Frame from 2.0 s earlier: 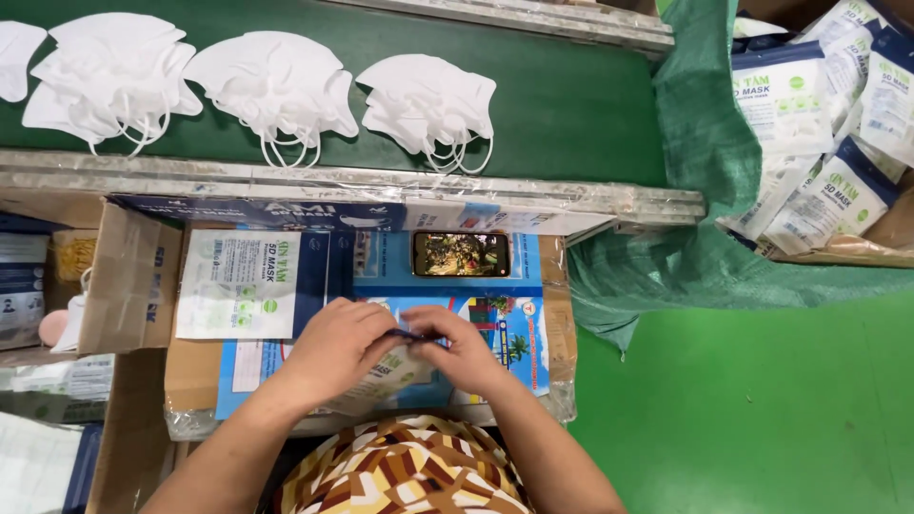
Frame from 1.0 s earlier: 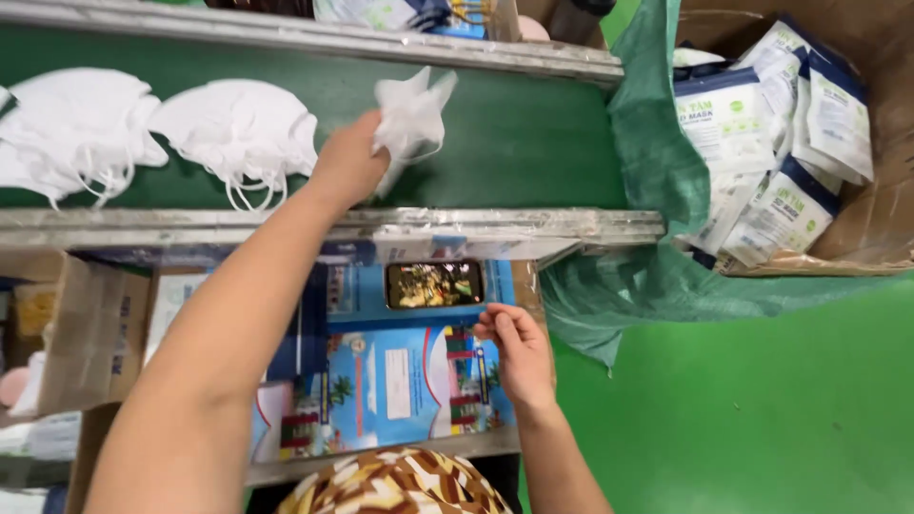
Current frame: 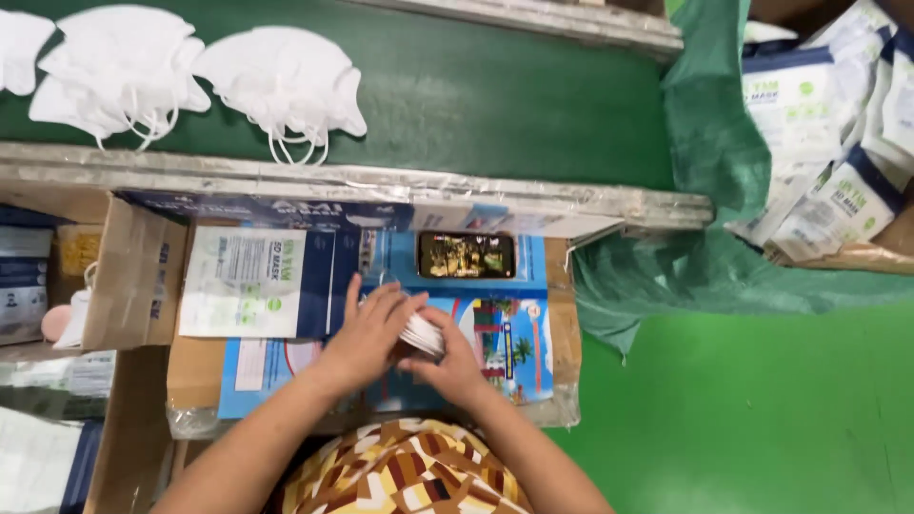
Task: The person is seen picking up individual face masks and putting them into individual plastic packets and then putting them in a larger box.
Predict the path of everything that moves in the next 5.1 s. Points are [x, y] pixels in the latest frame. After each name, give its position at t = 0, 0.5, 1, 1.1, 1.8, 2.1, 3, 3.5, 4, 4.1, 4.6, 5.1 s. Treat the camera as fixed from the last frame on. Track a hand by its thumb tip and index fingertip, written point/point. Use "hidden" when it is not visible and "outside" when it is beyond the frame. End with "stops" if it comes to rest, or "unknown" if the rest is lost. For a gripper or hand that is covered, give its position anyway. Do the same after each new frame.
stack of white face masks: [421, 336] [536, 403] [405, 319] [404, 326] [402, 316] [398, 330] hidden hidden hidden hidden hidden hidden
stack of white face masks: [281, 80] [281, 80] [281, 80] [281, 80] [281, 80] [281, 80] [281, 80] [281, 80] [416, 63] [429, 83] [413, 325] [404, 331]
white and navy mask packet: [257, 283] [237, 269] [233, 273] [237, 279] [310, 295] [362, 352] [370, 375] [513, 240] [807, 125] stops
left hand: [402, 331]/[417, 286] [316, 281]/[309, 263] [316, 281]/[304, 276] [312, 276]/[300, 268] [379, 319]/[370, 318] [368, 306]/[364, 283] [382, 336]/[380, 323] [373, 244]/[363, 209] [420, 113]/[431, 67] [401, 118]/[414, 80] [363, 346]/[345, 271] [370, 339]/[392, 311]
right hand: [405, 349]/[420, 303] [485, 351]/[470, 341] [424, 349]/[418, 314] [422, 349]/[414, 316] [394, 323]/[396, 307] [384, 348]/[383, 328] [404, 349]/[400, 324] [551, 281]/[544, 263] [508, 317]/[497, 309] [504, 317]/[494, 311] [428, 332]/[431, 307] [413, 363]/[445, 291]

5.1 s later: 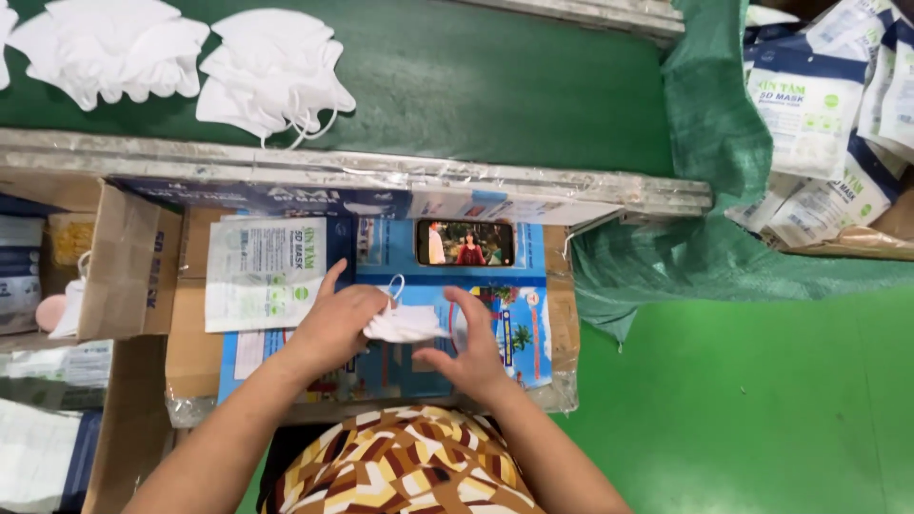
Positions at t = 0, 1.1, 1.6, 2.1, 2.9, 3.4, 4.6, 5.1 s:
stack of white face masks: [406, 324] [412, 323] [395, 312] [403, 318] [407, 318] [425, 302] [398, 320] hidden
white and navy mask packet: [278, 273] [278, 273] [278, 273] [278, 273] [278, 273] [257, 272] [372, 371] [378, 364]
left hand: [371, 334]/[393, 305] [393, 342]/[411, 291] [371, 325]/[370, 262] [387, 350]/[389, 276] [358, 297]/[371, 262] [305, 275]/[295, 263] [367, 308]/[362, 306] [374, 325]/[375, 312]
right hand: [414, 357]/[446, 285] [399, 345]/[418, 307] [404, 326]/[438, 282] [408, 340]/[424, 291] [429, 332]/[413, 311] [442, 323]/[436, 300] [391, 356]/[384, 333] [409, 333]/[408, 313]

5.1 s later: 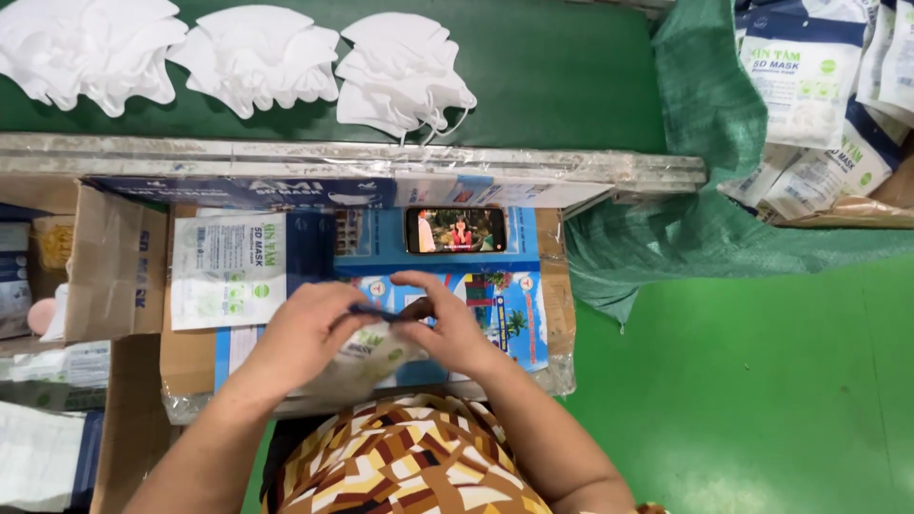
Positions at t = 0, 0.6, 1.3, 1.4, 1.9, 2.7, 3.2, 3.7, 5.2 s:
stack of white face masks: [401, 74] [401, 74] [399, 272] [378, 279] [389, 302] [487, 405] [383, 309] [395, 297] hidden
white and navy mask packet: [360, 354] [761, 92] [784, 72] stops
white and navy mask packet: [246, 268] [246, 268] [246, 268] [246, 268] [246, 268] [228, 261] [218, 266] [279, 282] [538, 168]
left hand: [363, 315]/[363, 302] [400, 142]/[375, 84] [371, 291]/[370, 250] [344, 307]/[325, 254] [370, 332]/[384, 271] [293, 269]/[291, 253] [287, 263]/[277, 258] [355, 314]/[346, 312] [349, 229]/[335, 196]
right hand: [400, 321]/[399, 301] [634, 232]/[638, 204] [412, 295]/[424, 249] [410, 303]/[413, 274] [393, 334]/[405, 281] [438, 346]/[416, 326] [409, 328]/[394, 304] [387, 300]/[392, 289] [565, 246]/[557, 238]

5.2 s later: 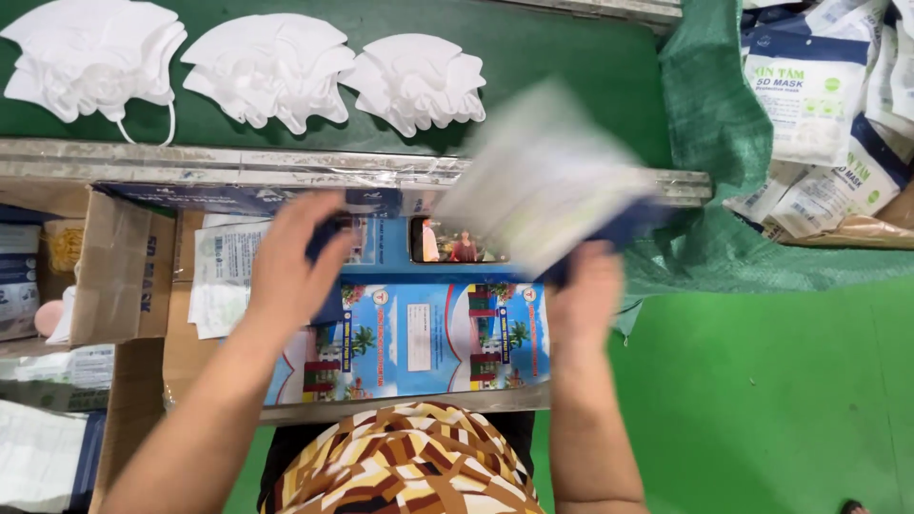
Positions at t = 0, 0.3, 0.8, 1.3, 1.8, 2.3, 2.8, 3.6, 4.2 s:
stack of white face masks: [414, 83] [426, 82] [406, 215] [390, 319] [401, 314] [402, 316] [426, 289] [402, 307] hidden
white and navy mask packet: [550, 186] outside hidden hidden hidden hidden hidden hidden hidden
white and navy mask packet: [236, 264] [236, 264] [236, 264] [236, 264] [236, 264] [236, 264] [248, 271] [305, 292] [346, 331]
left hand: [360, 238]/[347, 206] [471, 133]/[442, 56] [385, 231]/[393, 210] [382, 352]/[383, 272] [384, 332]/[397, 270] [377, 336]/[396, 287] [315, 269]/[304, 251] [368, 309]/[362, 306] [381, 300]/[376, 293]
right hand: [574, 261]/[565, 252] [530, 283]/[515, 278] [482, 282]/[475, 252] [397, 344]/[419, 287] [404, 337]/[402, 309] [404, 332]/[400, 310] [438, 310]/[435, 295] [390, 329]/[384, 313] [398, 347]/[397, 336]

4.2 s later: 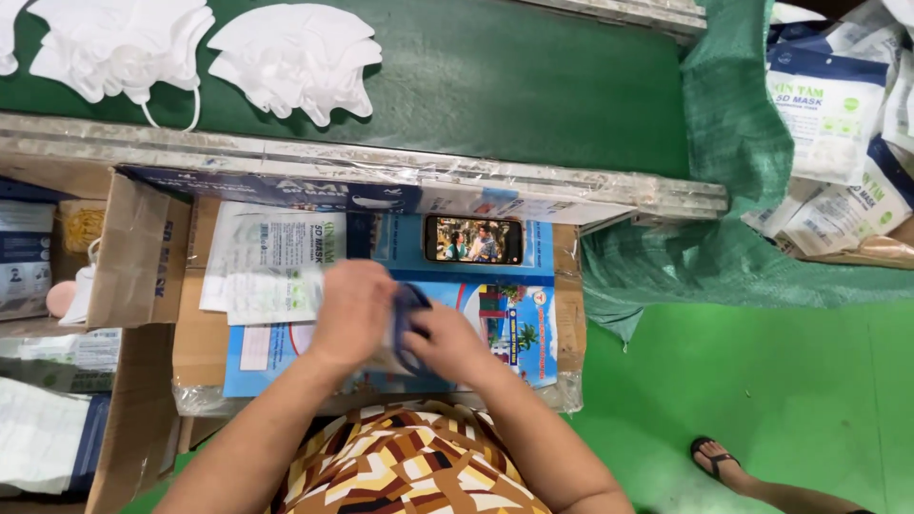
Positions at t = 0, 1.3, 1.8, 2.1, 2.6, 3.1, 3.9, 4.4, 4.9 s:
stack of white face masks: [294, 59] [449, 127] [400, 314] [406, 324] [433, 344] [427, 313] [421, 303] [413, 316] hidden
white and navy mask packet: [374, 331] [778, 51] stops
white and navy mask packet: [283, 263] [283, 263] [283, 263] [283, 263] [283, 263] [280, 271] [316, 283] [371, 369] [385, 360]
left hand: [397, 300]/[393, 293] [421, 156]/[423, 146] [378, 340]/[363, 257] [388, 349]/[408, 280] [363, 313]/[373, 271] [360, 280]/[356, 272] [368, 312]/[360, 312] [379, 299]/[377, 298] [378, 303]/[376, 300]
right hand: [409, 347]/[408, 336] [537, 274]/[533, 247] [418, 333]/[433, 287] [412, 353]/[422, 293] [452, 351]/[439, 328] [444, 334]/[438, 297] [410, 301]/[415, 289] [405, 345]/[400, 323] [415, 340]/[415, 316]

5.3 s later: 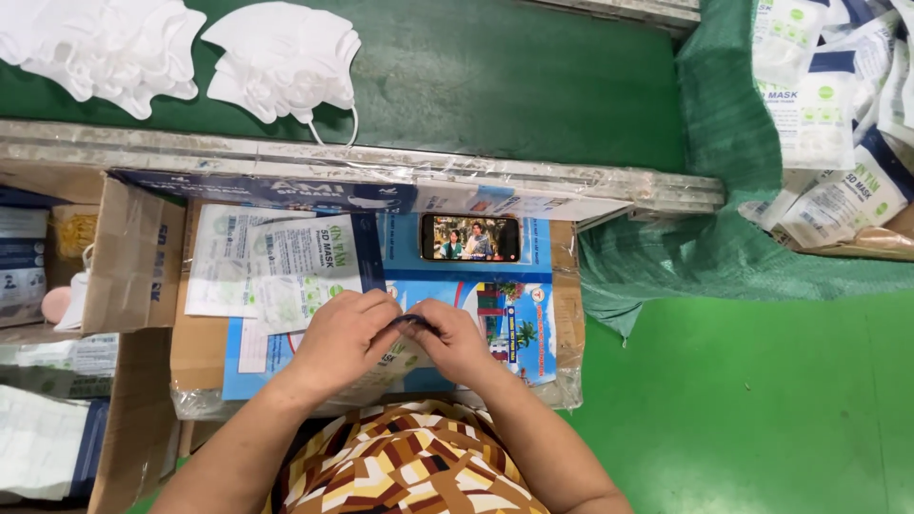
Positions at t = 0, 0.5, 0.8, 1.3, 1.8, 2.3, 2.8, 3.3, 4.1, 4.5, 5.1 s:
stack of white face masks: [281, 60] [281, 60] [299, 65] [410, 234] [417, 345] [440, 320] [470, 303] [372, 334] [411, 312] hidden hidden
white and navy mask packet: [380, 363] [399, 350] [801, 115] [857, 71] stops
white and navy mask packet: [314, 267] [314, 267] [314, 267] [314, 267] [314, 267] [314, 267] [303, 267] [316, 261] [379, 358] [391, 340] [481, 252]
left hand: [395, 335]/[394, 323] [392, 310]/[390, 302] [364, 122]/[314, 51] [377, 245]/[383, 225] [393, 351]/[419, 300] [416, 333]/[431, 287] [352, 293]/[346, 272] [360, 304]/[348, 292] [372, 302]/[370, 296] [378, 302]/[372, 296] [356, 300]/[349, 273]
right hand: [408, 332]/[405, 325] [444, 325]/[442, 317] [636, 263]/[623, 242] [491, 282]/[501, 235] [415, 361]/[433, 308] [435, 332]/[429, 316] [470, 318]/[468, 313] [396, 344]/[394, 316] [410, 343]/[403, 324] [410, 348]/[407, 328] [542, 280]/[535, 277]

